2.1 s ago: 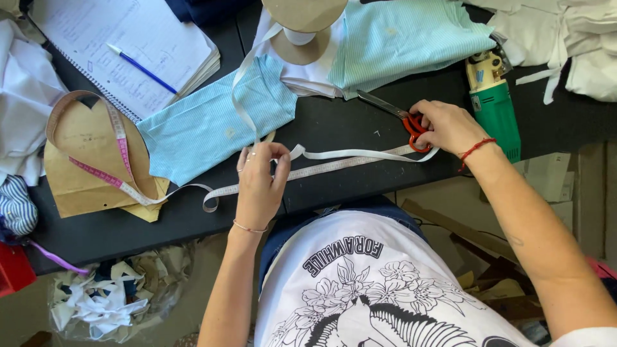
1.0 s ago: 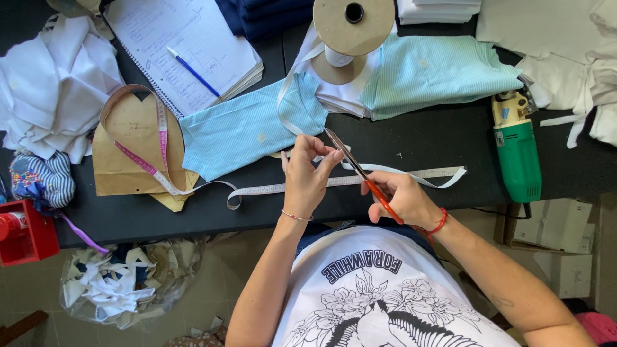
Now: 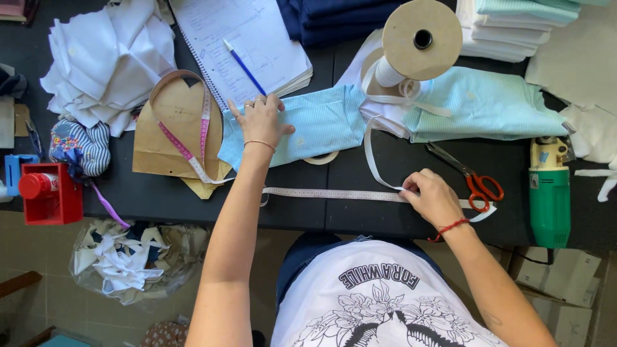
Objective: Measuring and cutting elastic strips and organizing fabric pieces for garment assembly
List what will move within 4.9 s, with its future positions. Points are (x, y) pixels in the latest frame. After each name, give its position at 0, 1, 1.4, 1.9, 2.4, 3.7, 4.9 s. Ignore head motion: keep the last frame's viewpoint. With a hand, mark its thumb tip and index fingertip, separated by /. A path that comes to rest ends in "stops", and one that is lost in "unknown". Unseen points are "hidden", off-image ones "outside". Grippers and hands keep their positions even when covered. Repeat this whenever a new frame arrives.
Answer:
white elastic strip: (395, 188) (284, 135) hidden hidden hidden hidden hidden
light blue striped fabric panel: (299, 125) (283, 132) (298, 126) (351, 161) (545, 110) (487, 99) (487, 99)
light blue striped fabric panel: hidden hidden hidden (305, 103) (305, 116) (301, 135) (298, 25)
left hand: (294, 129)/(279, 111) (291, 175)/(298, 176) (282, 126)/(271, 103) (324, 180)/(320, 171) (283, 127)/(277, 109) (262, 106)/(262, 107) (217, 52)/(258, 48)
right hand: (403, 194)/(407, 191) (315, 122)/(313, 117) (378, 164)/(379, 154) (344, 196)/(342, 164) (615, 135)/(612, 96) (346, 166)/(357, 143) (371, 171)/(369, 167)

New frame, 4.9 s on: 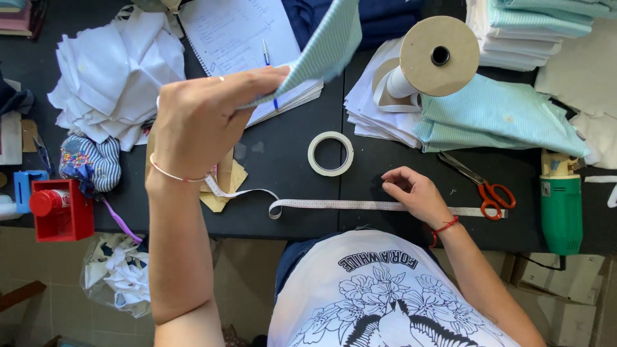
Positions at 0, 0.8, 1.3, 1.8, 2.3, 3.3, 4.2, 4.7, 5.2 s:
white elastic strip: hidden (386, 104) (372, 107) outside (448, 157) (426, 240) (417, 219) (413, 215) (409, 214)
light blue striped fabric panel: (318, 53) (289, 108) stops
left hand: (242, 85)/(284, 82) (304, 205)/(315, 197) (318, 206)/(329, 196) (314, 209)/(325, 199) (330, 204)/(342, 195) (449, 250)/(429, 247) (366, 218)/(363, 218) (342, 211)/(338, 215) (330, 209)/(327, 214)
right hand: (385, 186)/(382, 181) (374, 131)/(369, 120) (354, 123)/(352, 110) outside (491, 123)/(475, 114) (458, 256)/(465, 253) (511, 228)/(508, 223) (505, 215)/(516, 216) (504, 215)/(513, 219)

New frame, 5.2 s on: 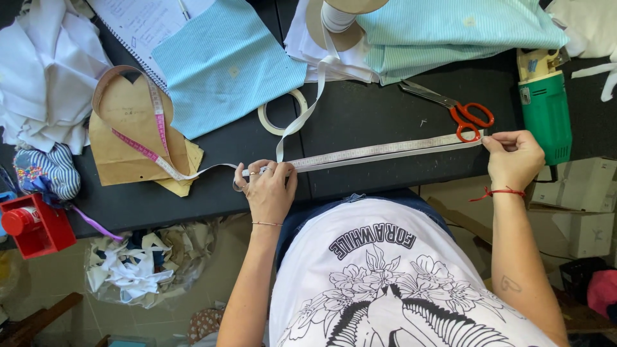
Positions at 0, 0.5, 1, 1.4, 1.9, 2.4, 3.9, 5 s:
red-handled scissors: (452, 106) (452, 106) (447, 104) (447, 136) (360, 154) (398, 126) (420, 116) (420, 116)
white elastic strip: (386, 157) (382, 156) (402, 155) (395, 155) (419, 156) (378, 155) (327, 68) (318, 168)
light blue striped fabric panel: (227, 69) (227, 69) (227, 69) (227, 69) (227, 69) (227, 69) (263, 105) (271, 103)
left hand: (290, 167)/(288, 173) (280, 171)/(282, 174) (325, 148)/(328, 144) (332, 119)/(334, 113) (345, 127)/(322, 134) (324, 153)/(310, 137) (256, 136)/(239, 136) (307, 127)/(289, 93)
right hand: (485, 136)/(494, 138) (485, 136)/(494, 136) (461, 134)/(463, 106) (457, 167)/(455, 143) (370, 187)/(360, 177) (405, 160)/(406, 132) (350, 41)/(360, 43) (436, 92)/(433, 84)

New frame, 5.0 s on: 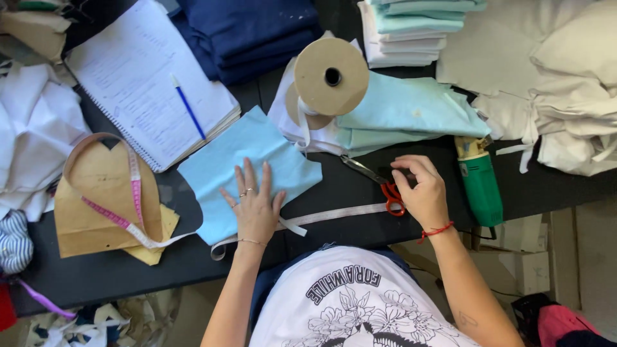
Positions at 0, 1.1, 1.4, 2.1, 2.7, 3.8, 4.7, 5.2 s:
light blue striped fabric panel: (410, 108) (410, 110) (420, 79) (507, 120) (412, 109) (405, 95) (397, 125) (295, 185)
light blue striped fabric panel: (251, 172) (256, 173) (253, 179) (290, 212) (293, 204) stops
pile of aqua striped fabric panels: (381, 141) (381, 141) (381, 141) (381, 141) (381, 141) (381, 141) (385, 166) (289, 223)
left hand: (284, 194)/(268, 164) (227, 194)/(206, 210) (226, 207)/(167, 177) (251, 215)/(246, 203) (230, 234)/(221, 212) (247, 237)/(248, 218) (259, 240)/(260, 221) (227, 239)/(230, 222)
right hand: (394, 169)/(392, 163) (391, 132)/(390, 114) (456, 103)/(456, 98) (498, 179)/(514, 157) (385, 150)/(389, 122) (414, 109)/(406, 98) (433, 140)/(421, 122) (306, 214)/(282, 209)

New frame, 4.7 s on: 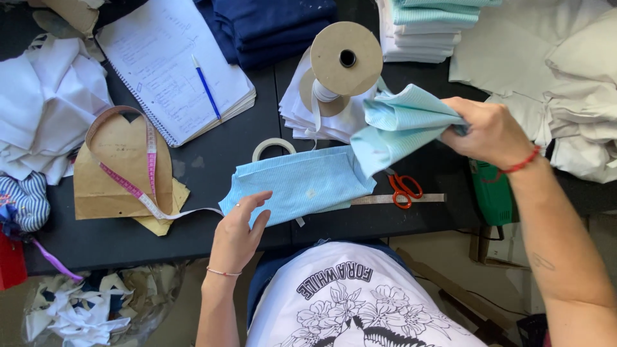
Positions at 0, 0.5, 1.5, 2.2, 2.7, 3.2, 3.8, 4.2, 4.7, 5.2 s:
light blue striped fabric panel: (410, 114) (305, 164) stops
pile of aqua striped fabric panels: (395, 145) (298, 195) (321, 193) stops
stack of folded aqua and white fabric: (436, 13) (436, 13) outside (431, 131) (452, 142) (570, 96) (429, 124) (432, 121) (529, 107) (466, 123)
small folded aqua fabric piece: hidden hidden hidden hidden hidden (424, 124) (463, 93) (463, 93) (463, 93) hidden
small folded aqua fabric piece: hidden hidden hidden hidden hidden hidden hidden hidden (473, 105) (478, 87)
left hand: (267, 213)/(269, 195) (236, 212)/(239, 197) (296, 196)/(301, 183) (447, 180)/(415, 120) (428, 172)/(431, 155) (406, 135)/(393, 111) (417, 135)/(400, 125) (428, 132)/(408, 111) (400, 140)/(384, 110) (467, 142)/(445, 119)
right hand: (445, 126)/(434, 107) (314, 190)/(291, 183) outside (423, 182)/(455, 132) (455, 161)/(487, 128) (578, 114)/(597, 92) (443, 131)/(454, 114) (437, 146)/(451, 114) (538, 129)/(551, 112) (479, 131)/(481, 114)

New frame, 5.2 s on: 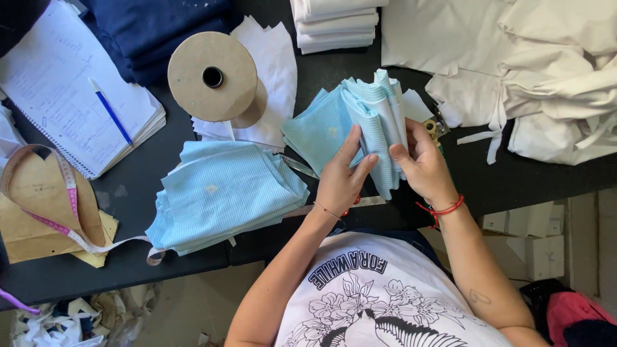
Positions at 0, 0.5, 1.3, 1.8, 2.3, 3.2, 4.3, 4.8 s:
stack of folded aqua and white fabric: (378, 130) (405, 119) (449, 109) (454, 104) (450, 105) (456, 106) (378, 125) (465, 95)
small folded aqua fabric piece: hidden (348, 142) (351, 129) (355, 139) (336, 165) (321, 148) (370, 134) (370, 134)
small folded white and aqua fabric piece: hidden hidden hidden hidden hidden hidden (369, 125) (332, 128)
left hand: (374, 155)/(355, 126) (326, 162)/(303, 131) (332, 122)/(324, 103) (335, 138)/(336, 134) (317, 143)/(325, 136) (267, 187)/(288, 166) (389, 140)/(359, 104) (323, 153)/(313, 135)
right hand: (387, 141)/(394, 117) (421, 125)/(429, 112) (471, 122)/(478, 106) (477, 119)/(484, 105) (472, 117)/(478, 103) (478, 118)/(485, 107) (381, 146)/(392, 121) (484, 117)/(490, 110)

